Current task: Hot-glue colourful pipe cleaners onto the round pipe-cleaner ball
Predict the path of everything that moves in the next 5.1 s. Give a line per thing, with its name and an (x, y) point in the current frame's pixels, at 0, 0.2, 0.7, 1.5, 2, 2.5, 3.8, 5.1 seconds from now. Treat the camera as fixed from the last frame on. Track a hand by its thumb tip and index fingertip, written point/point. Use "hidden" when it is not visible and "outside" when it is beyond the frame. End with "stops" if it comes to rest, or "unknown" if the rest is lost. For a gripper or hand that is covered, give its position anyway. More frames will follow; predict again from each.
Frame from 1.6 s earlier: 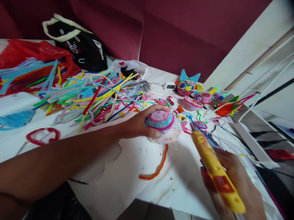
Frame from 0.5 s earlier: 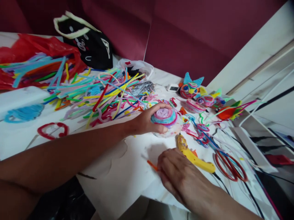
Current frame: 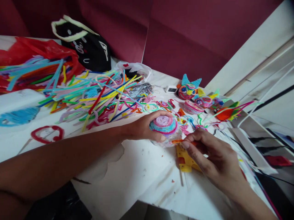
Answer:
round striped pipe-cleaner ball: (165, 129) (165, 130) (165, 132) (164, 131) (163, 130) (163, 130) (164, 136) (165, 140)
left hand: (166, 142)/(172, 118) (168, 143)/(172, 120) (168, 146)/(173, 121) (166, 144)/(171, 121) (166, 145)/(170, 119) (166, 143)/(170, 119) (163, 149)/(174, 126) (163, 154)/(175, 130)
right hand: (186, 146)/(185, 145) (184, 144)/(184, 143) (182, 144)/(183, 145) (177, 141)/(180, 146) (176, 140)/(176, 145) (174, 139)/(176, 142) (174, 145)/(179, 145) (183, 147)/(181, 145)

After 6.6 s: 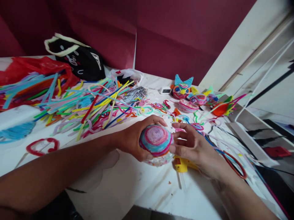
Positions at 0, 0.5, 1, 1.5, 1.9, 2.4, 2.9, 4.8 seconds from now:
round striped pipe-cleaner ball: (157, 144) (160, 142) (163, 141) (160, 137) (157, 135) (149, 124) (151, 126) (153, 136)
yellow hot glue gun: (183, 164) (183, 164) (183, 164) (183, 164) (183, 164) (183, 164) (180, 157) (186, 168)
orange pipe cleaner: (168, 153) (166, 148) (168, 144) (170, 144) (171, 144) (163, 128) (168, 135) (158, 146)
left hand: (152, 160)/(166, 128) (154, 160)/(164, 128) (159, 148)/(168, 126) (165, 148)/(168, 125) (160, 146)/(167, 126) (153, 132)/(158, 114) (152, 137)/(157, 112) (151, 148)/(161, 118)
right hand: (169, 152)/(174, 127) (170, 145)/(174, 126) (172, 140)/(179, 124) (166, 145)/(173, 127) (168, 146)/(169, 132) (194, 150)/(187, 143) (190, 164)/(182, 154) (188, 169)/(191, 177)

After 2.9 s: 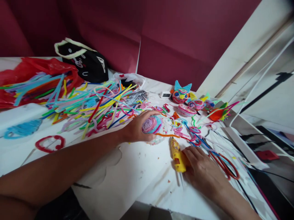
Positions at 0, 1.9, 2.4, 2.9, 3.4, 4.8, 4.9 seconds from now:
round striped pipe-cleaner ball: (153, 127) (155, 136) stops
yellow hot glue gun: (180, 158) (187, 166) (191, 165) (191, 166) (190, 167) (187, 170) (187, 170)
orange pipe cleaner: (169, 136) (160, 146) (161, 148) (160, 147) stops
left hand: (154, 137)/(159, 114) (152, 148)/(163, 120) stops
right hand: (188, 165)/(181, 156) (186, 168)/(189, 174) (184, 165)/(185, 167) unknown

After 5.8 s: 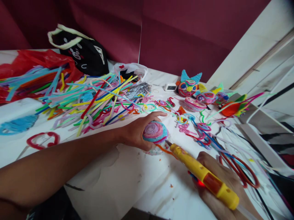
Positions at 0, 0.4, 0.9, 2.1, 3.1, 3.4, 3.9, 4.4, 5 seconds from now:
yellow hot glue gun: (202, 173) (198, 177) (194, 179) (203, 174) (194, 180) (193, 180) (201, 174) stops
right hand: (198, 174)/(193, 171) (197, 178)/(196, 183) (196, 178)/(193, 183) (197, 175)/(195, 173) (194, 179)/(195, 186) (193, 178)/(193, 186) (197, 175)/(200, 183) (197, 174)/(200, 182) (198, 173)/(198, 180)

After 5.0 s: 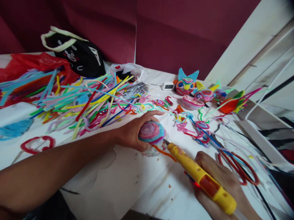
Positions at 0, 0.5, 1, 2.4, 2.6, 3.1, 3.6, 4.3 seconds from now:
round striped pipe-cleaner ball: (152, 136) (152, 136) (149, 131) (151, 138) (151, 139) (152, 146) (153, 154) (163, 135)
yellow hot glue gun: (198, 174) (200, 162) (180, 162) (178, 175) stops
orange pipe cleaner: (164, 153) (164, 152) (162, 147) (172, 139) (172, 140) (168, 151) (159, 169) (168, 148)
left hand: (150, 150)/(163, 116) (150, 149)/(162, 115) (149, 146)/(159, 107) (148, 153)/(164, 114) (147, 154)/(164, 116) (145, 161)/(168, 122) (141, 175)/(173, 126) (156, 152)/(167, 112)
right hand: (195, 173)/(195, 180) (195, 167)/(198, 169) (189, 168)/(182, 156) (165, 139)/(170, 141) (162, 143)/(170, 142) (166, 154)/(175, 143) (170, 159)/(165, 136) (176, 142)/(184, 126)

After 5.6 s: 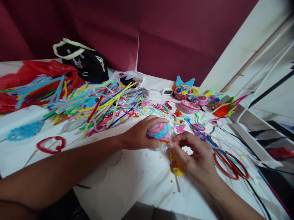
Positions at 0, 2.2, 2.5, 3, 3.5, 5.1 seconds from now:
round striped pipe-cleaner ball: (160, 133) (155, 126) (156, 127) (156, 128) stops
yellow hot glue gun: (177, 164) (192, 163) (192, 162) (193, 164) hidden (192, 165)
orange pipe cleaner: (165, 142) (160, 138) (161, 138) stops
left hand: (159, 144)/(169, 123) (154, 139)/(162, 111) (154, 140)/(162, 111) (156, 142)/(163, 112) (156, 142)/(164, 112) (156, 144)/(163, 112)
right hand: (170, 145)/(173, 145) (182, 167)/(179, 156) (182, 165)/(179, 153) (184, 169)/(181, 161) unknown

